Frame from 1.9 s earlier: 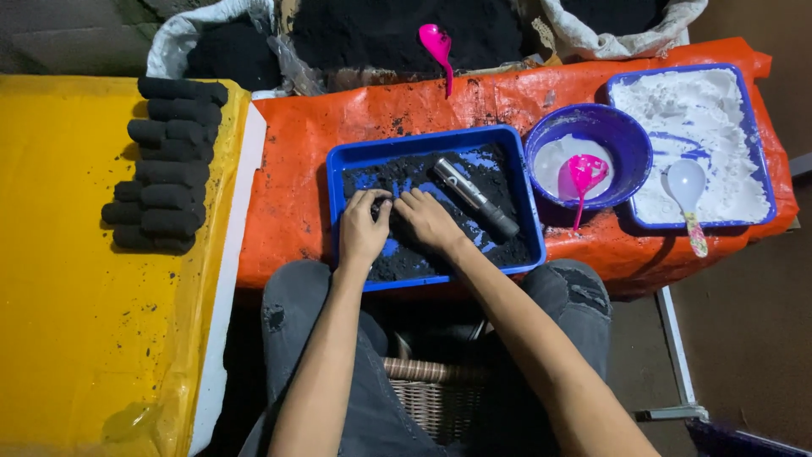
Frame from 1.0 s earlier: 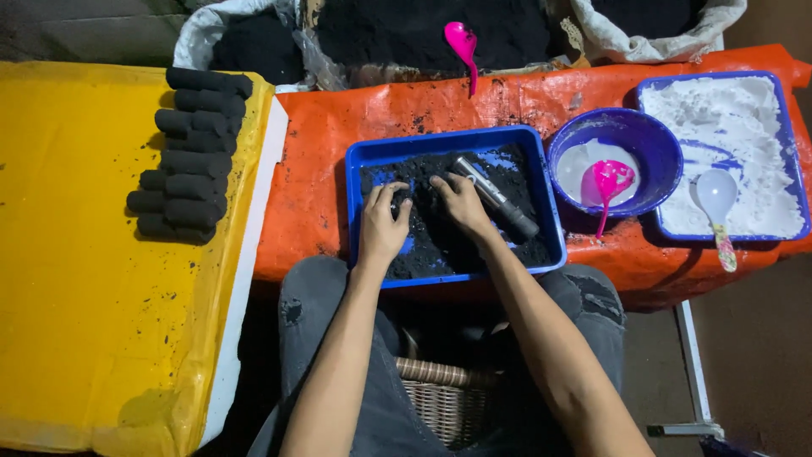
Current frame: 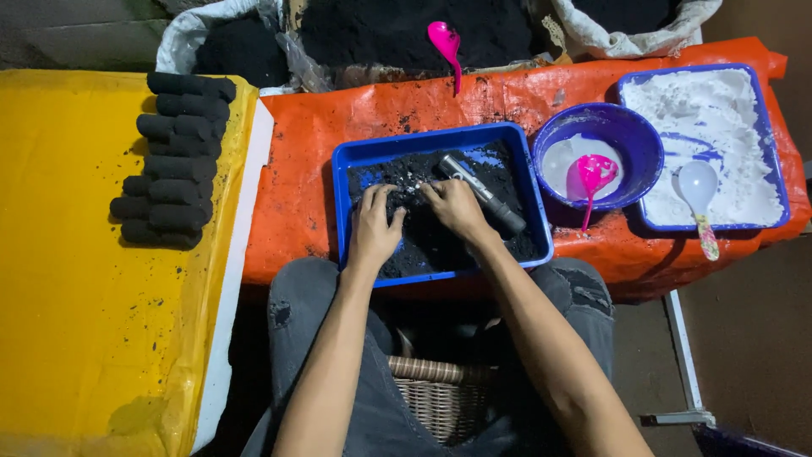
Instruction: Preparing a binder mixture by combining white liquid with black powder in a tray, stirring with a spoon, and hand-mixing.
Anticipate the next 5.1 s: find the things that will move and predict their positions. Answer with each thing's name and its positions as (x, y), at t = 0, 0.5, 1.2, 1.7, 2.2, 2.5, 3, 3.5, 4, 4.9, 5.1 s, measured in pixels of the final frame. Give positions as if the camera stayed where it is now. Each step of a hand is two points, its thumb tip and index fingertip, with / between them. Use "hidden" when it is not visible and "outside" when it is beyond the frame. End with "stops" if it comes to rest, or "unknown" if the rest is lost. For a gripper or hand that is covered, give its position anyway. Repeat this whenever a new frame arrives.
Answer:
left hand: (402, 210)/(397, 188) (403, 212)/(403, 188) (416, 203)/(419, 191) (421, 197)/(412, 207) (409, 199)/(412, 175) (400, 203)/(398, 177) (399, 206)/(400, 185) (420, 218)/(412, 192) (428, 220)/(426, 203) (415, 186)/(414, 164) (414, 183)/(416, 176)
right hand: (424, 189)/(438, 210) (433, 201)/(434, 205) (452, 216)/(457, 214) (450, 220)/(451, 216) (411, 261)/(414, 192) (408, 228)/(408, 199) (421, 204)/(430, 208) (425, 188)/(434, 185) (459, 216)/(462, 200) (453, 226)/(453, 213) (451, 229)/(452, 216)

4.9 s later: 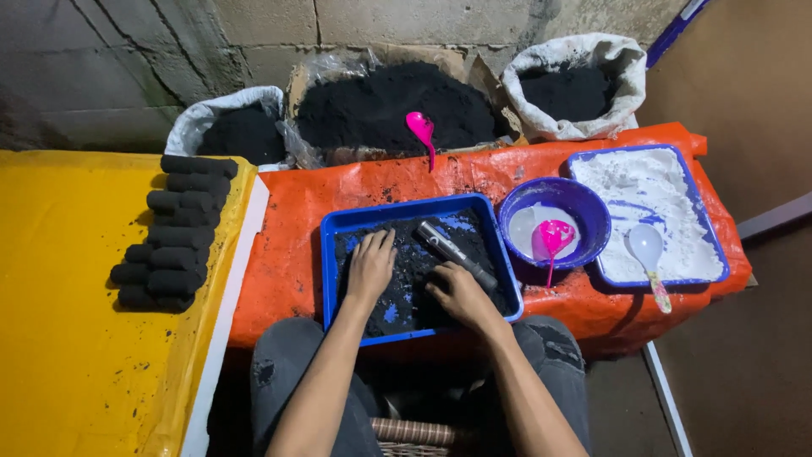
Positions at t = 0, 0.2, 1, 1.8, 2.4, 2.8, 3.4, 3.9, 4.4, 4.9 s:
left hand: (393, 251)/(393, 232) (393, 248)/(395, 242) (403, 273)/(372, 242) (397, 294)/(393, 261) (397, 263)/(386, 287) (404, 272)/(401, 251) (408, 266)/(396, 279) (409, 273)/(405, 254) (411, 265)/(401, 279) (406, 273)/(397, 273)

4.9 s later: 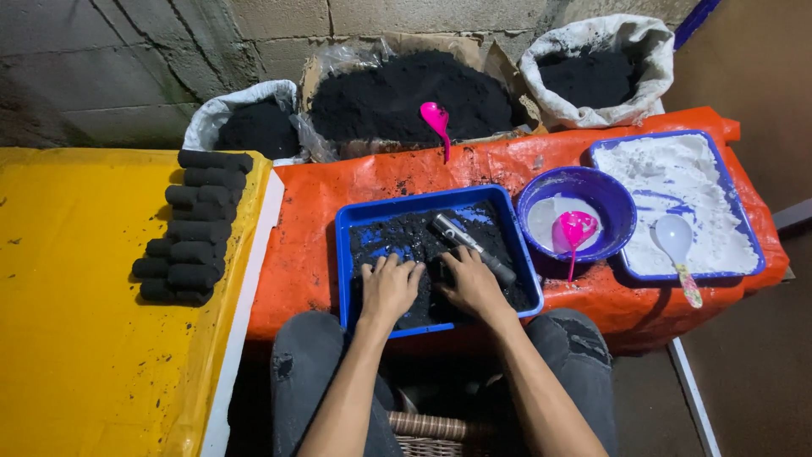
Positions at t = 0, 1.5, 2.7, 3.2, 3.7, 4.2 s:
left hand: (422, 267)/(412, 267) (397, 263)/(388, 246) (432, 268)/(439, 253) (433, 259)/(426, 245) (447, 289)/(457, 252) (435, 269)/(430, 260)
right hand: (439, 288)/(442, 260) (404, 261)/(414, 262) (459, 258)/(460, 260) (465, 259)/(468, 239) (467, 251)/(466, 246) (466, 265)/(467, 257)

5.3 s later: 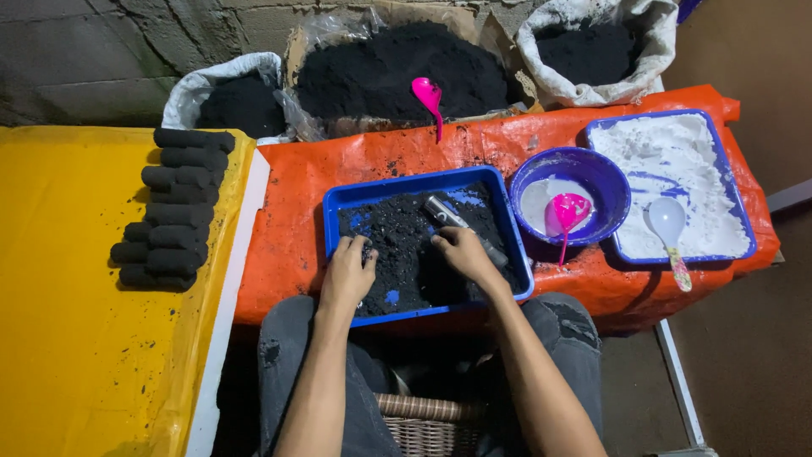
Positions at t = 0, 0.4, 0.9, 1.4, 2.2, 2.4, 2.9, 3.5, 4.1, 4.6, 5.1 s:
left hand: (374, 255)/(370, 245) (376, 251)/(373, 243) (383, 241)/(377, 226) (400, 241)/(398, 232) (400, 236)/(387, 258) (406, 247)/(400, 225) (408, 235)/(399, 251) (401, 230)/(394, 236) (417, 250)/(415, 238) (414, 238)/(403, 255) (399, 236)/(395, 219)
right hand: (432, 237)/(432, 239) (439, 228)/(447, 245) (434, 239)/(447, 261) (444, 242)/(450, 225) (442, 240)/(447, 240) (443, 241)/(446, 235) (430, 264)/(431, 254) (423, 285)/(427, 284) (442, 235)/(447, 247) (441, 238)/(447, 236) (423, 259)/(421, 251)

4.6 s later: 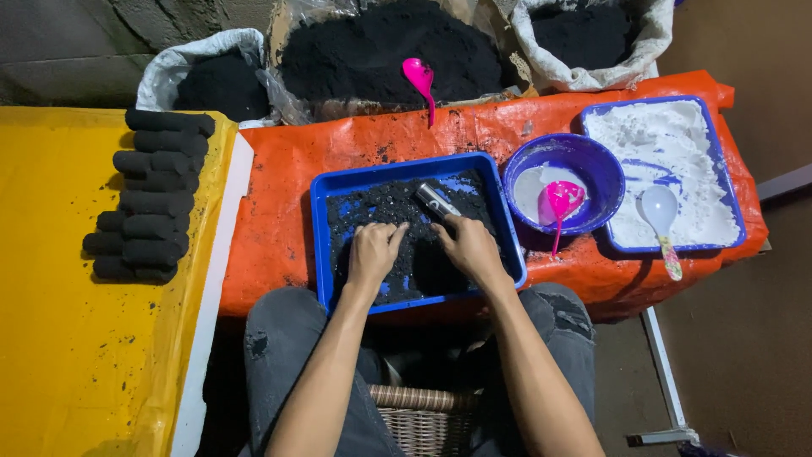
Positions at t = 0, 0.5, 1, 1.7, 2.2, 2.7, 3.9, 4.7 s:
left hand: (406, 229)/(395, 247) (390, 228)/(386, 210) (389, 231)/(388, 218) (410, 236)/(410, 210) (404, 235)/(403, 244) (406, 213)/(374, 186) (425, 235)/(410, 208) (414, 230)/(396, 232)
right hand: (434, 229)/(440, 227) (415, 250)/(412, 242) (419, 239)/(426, 242) (454, 229)/(465, 211) (432, 236)/(433, 218) (440, 229)/(437, 216) (534, 188)/(532, 186) (581, 218)/(589, 223)

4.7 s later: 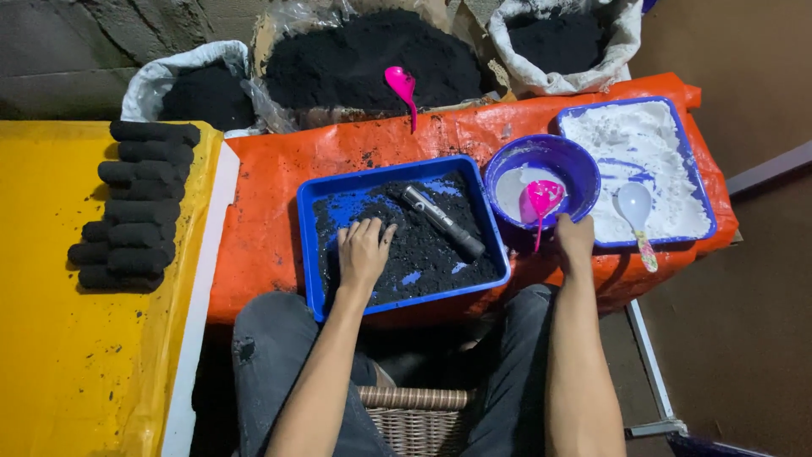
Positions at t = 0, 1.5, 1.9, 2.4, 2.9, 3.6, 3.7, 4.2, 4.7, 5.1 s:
purple plastic bowl: (542, 182) (378, 193) (381, 201) (385, 200) (412, 203) (413, 202) (412, 203) (411, 203) (405, 204) (398, 199)
pink plastic spoon: (543, 203) (385, 203) (393, 205) (424, 204) stops
white spoon with patterned handle: (637, 218) (637, 218) (637, 218) (633, 212) (636, 210) (599, 193) (597, 193) (619, 176) (476, 181) (418, 214)
left hand: (397, 230)/(380, 233) (344, 211)/(326, 205) (342, 210)/(329, 208) (340, 211)/(327, 209) (374, 212)/(358, 207) (384, 207)/(362, 208) (384, 206)/(361, 207) (383, 210)/(362, 211) (365, 211)/(347, 215) (356, 207)/(344, 206)
right hand: (558, 214)/(567, 219) (401, 237)/(412, 222) (425, 214)/(431, 199) (624, 229)/(660, 226) (648, 229)/(657, 242) (614, 214)/(614, 211) (611, 214)/(611, 214) (640, 201)/(633, 206) (520, 205)/(517, 203) (468, 235)/(452, 221)

